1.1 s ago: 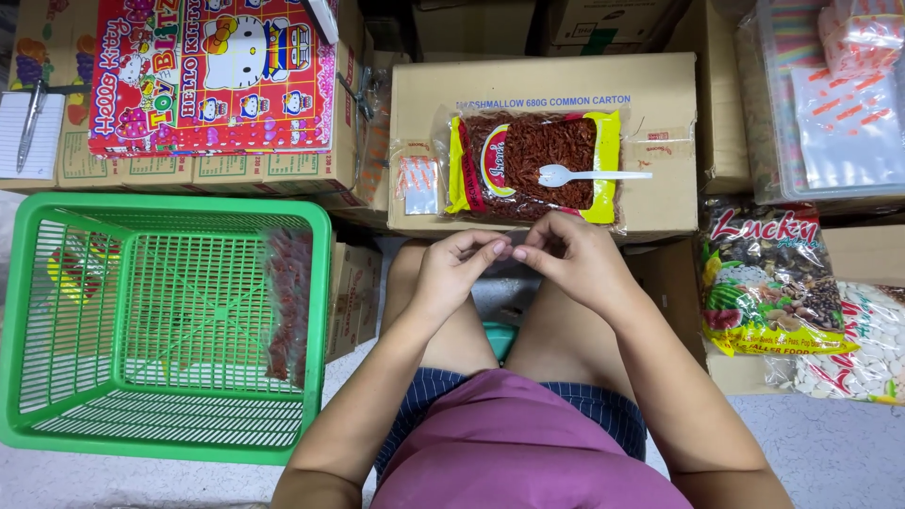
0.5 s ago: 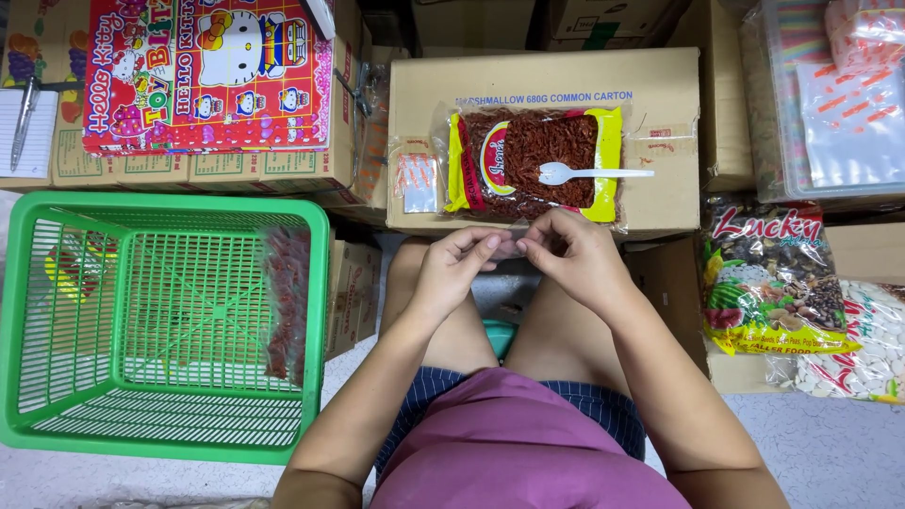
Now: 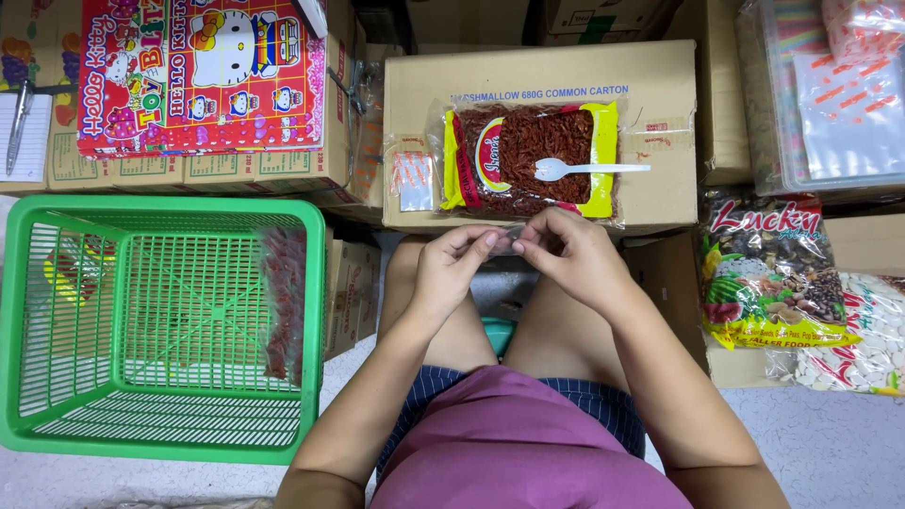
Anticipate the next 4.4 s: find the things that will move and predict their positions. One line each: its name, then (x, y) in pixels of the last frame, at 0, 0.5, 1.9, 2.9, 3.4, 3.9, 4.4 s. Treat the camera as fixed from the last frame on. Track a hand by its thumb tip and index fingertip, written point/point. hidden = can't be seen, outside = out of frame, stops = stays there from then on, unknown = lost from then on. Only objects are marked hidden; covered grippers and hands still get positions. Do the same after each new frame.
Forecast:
small clear plastic bag: (503, 240) (501, 236) (489, 233) (524, 154) (528, 156) (530, 142) (534, 144)
white plastic fork: (591, 168) (589, 167) (581, 159) (620, 134) (616, 135) (596, 110) (568, 106)
left hand: (503, 235)/(509, 228) (485, 228)/(491, 217) (477, 225)/(482, 215) (514, 147)/(518, 147) (516, 150)/(525, 149) (514, 130)/(522, 136) (532, 158)/(529, 131)
right hand: (517, 249)/(526, 239) (614, 157)/(625, 153) (587, 160)/(587, 152) (635, 129)/(632, 121) (625, 133)/(625, 128) (601, 107)/(601, 103) (571, 105)/(567, 100)

